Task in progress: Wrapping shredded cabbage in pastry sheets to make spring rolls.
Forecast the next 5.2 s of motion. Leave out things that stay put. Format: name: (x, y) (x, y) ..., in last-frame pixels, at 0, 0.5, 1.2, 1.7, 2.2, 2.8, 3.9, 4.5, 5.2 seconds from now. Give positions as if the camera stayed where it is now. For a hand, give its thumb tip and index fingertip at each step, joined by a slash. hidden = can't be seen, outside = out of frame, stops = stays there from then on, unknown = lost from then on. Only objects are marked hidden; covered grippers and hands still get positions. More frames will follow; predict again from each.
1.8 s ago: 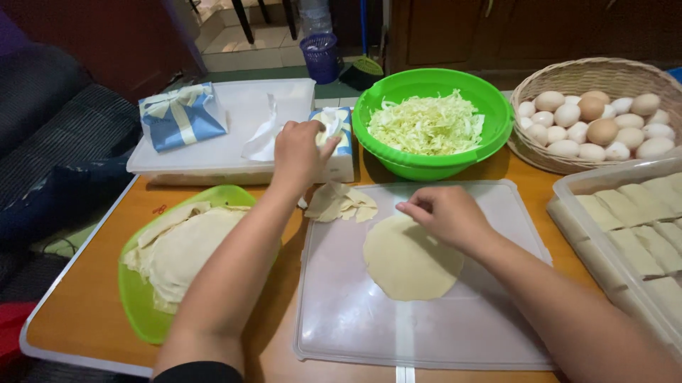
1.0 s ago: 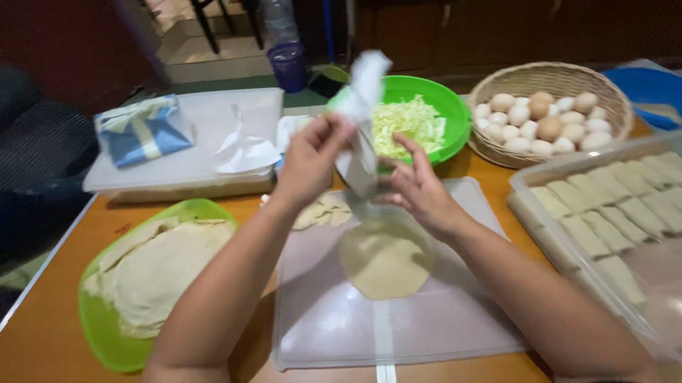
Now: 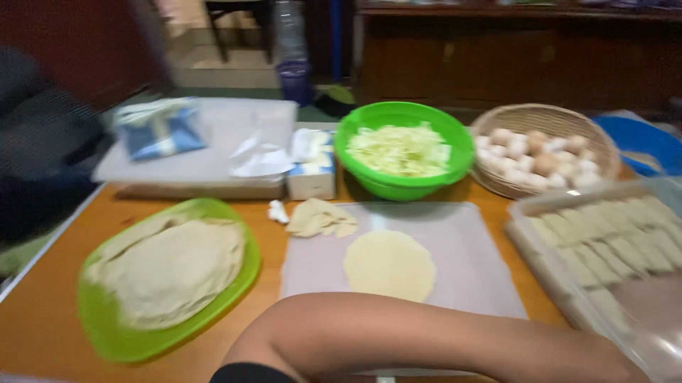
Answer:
round pastry sheet: (389, 266) (389, 266) (389, 266) (389, 266) (389, 266) (414, 272) stops
left hand: outside (451, 239)/(455, 235) (380, 282)/(389, 247) (381, 304)/(389, 250) (382, 314)/(403, 265) (384, 323)/(399, 298) (387, 312)/(391, 305) (389, 303)/(387, 301) (390, 309)/(398, 303)

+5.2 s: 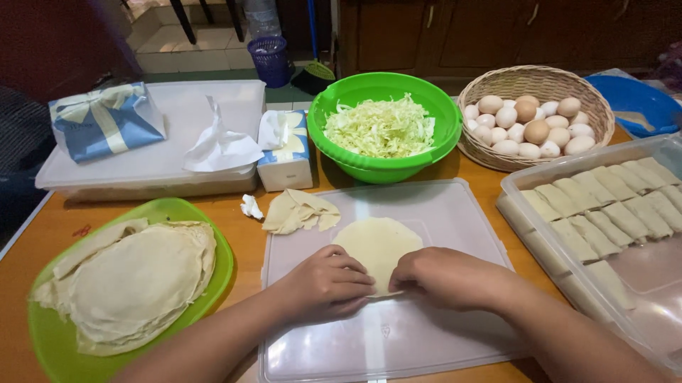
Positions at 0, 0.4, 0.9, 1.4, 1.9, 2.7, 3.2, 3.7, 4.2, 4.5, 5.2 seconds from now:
pinch of shredded cabbage: hidden hidden hidden hidden hidden (392, 99) (390, 105) (380, 262) (375, 275) stops
left hand: (363, 299)/(370, 293) (358, 316)/(366, 301) (344, 268)/(347, 257) (343, 262)/(341, 233) (344, 262)/(338, 232) (342, 264)/(339, 236) (335, 267)/(339, 236) (333, 265)/(342, 233) (359, 289)/(359, 272) (360, 283)/(364, 273) (362, 291)/(360, 278)
right hand: (410, 293)/(400, 290) (411, 300)/(400, 297) (405, 301)/(387, 275) (414, 163)/(401, 135) (388, 123)/(373, 105) (394, 100)/(396, 92) (398, 101)/(395, 98) (388, 264)/(374, 252) (390, 288)/(379, 269) (394, 283)/(386, 268) (400, 287)/(380, 260)

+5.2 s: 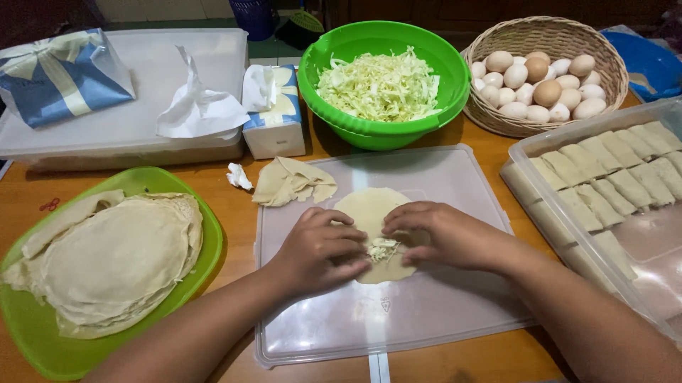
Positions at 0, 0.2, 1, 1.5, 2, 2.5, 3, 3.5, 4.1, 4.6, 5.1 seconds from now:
round pastry sheet: (375, 233) (375, 233) (375, 233) (375, 233) (375, 233) (375, 233) (375, 233) (385, 233) (383, 226) (374, 221) (371, 220)
left hand: (365, 267)/(362, 253) (359, 280)/(366, 265) (352, 281)/(371, 263) (348, 284)/(374, 258) (348, 285)/(369, 265) (352, 281)/(376, 251) (352, 278)/(370, 241) (342, 279)/(377, 228) (341, 280)/(374, 246) (365, 268)/(368, 252) (359, 246)/(369, 226)
right hand: (404, 262)/(384, 234) (397, 260)/(381, 245) (395, 263)/(375, 241) (389, 258)/(379, 244) (395, 260)/(383, 247) (396, 253)/(387, 236) (396, 255)/(388, 243) (404, 291)/(400, 282) (404, 287)/(399, 281) (388, 241)/(379, 234) (384, 227)/(377, 208)

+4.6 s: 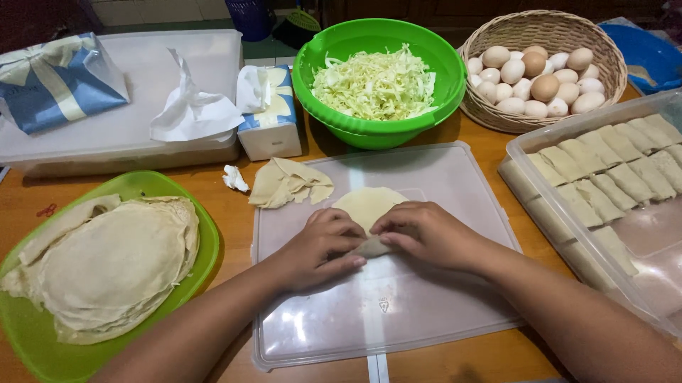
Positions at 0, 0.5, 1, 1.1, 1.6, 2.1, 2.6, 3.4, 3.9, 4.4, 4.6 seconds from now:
left hand: (362, 268)/(365, 251) (356, 245)/(365, 226) (353, 247)/(365, 232) (353, 248)/(365, 233) (344, 241)/(366, 222) (346, 253)/(364, 224) (356, 285)/(358, 219) (357, 290)/(355, 219) (349, 283)/(344, 212) (310, 229)/(327, 214) (316, 224)/(326, 215)
right hand: (385, 241)/(376, 233) (380, 227)/(374, 207) (379, 227)/(385, 207) (380, 230)/(381, 223) (399, 250)/(375, 226) (404, 253)/(386, 224) (412, 261)/(398, 219) (422, 254)/(397, 212) (430, 252)/(426, 210) (356, 274)/(339, 249) (351, 273)/(337, 253)

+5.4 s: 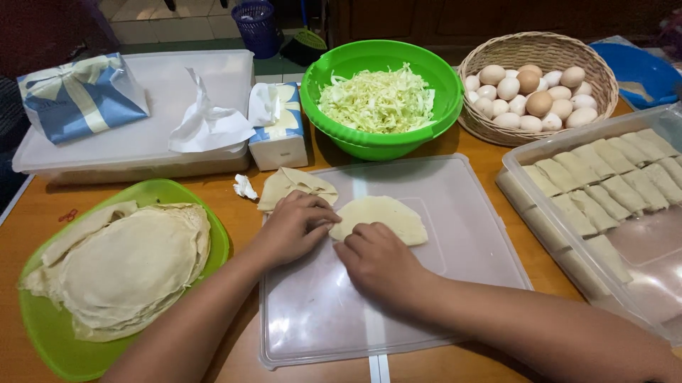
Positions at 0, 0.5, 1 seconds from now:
left hand: (327, 228)/(337, 220) (340, 220)/(344, 214) (364, 216)/(362, 205)
right hand: (352, 265)/(338, 247) (376, 264)/(363, 237) (381, 270)/(368, 240)

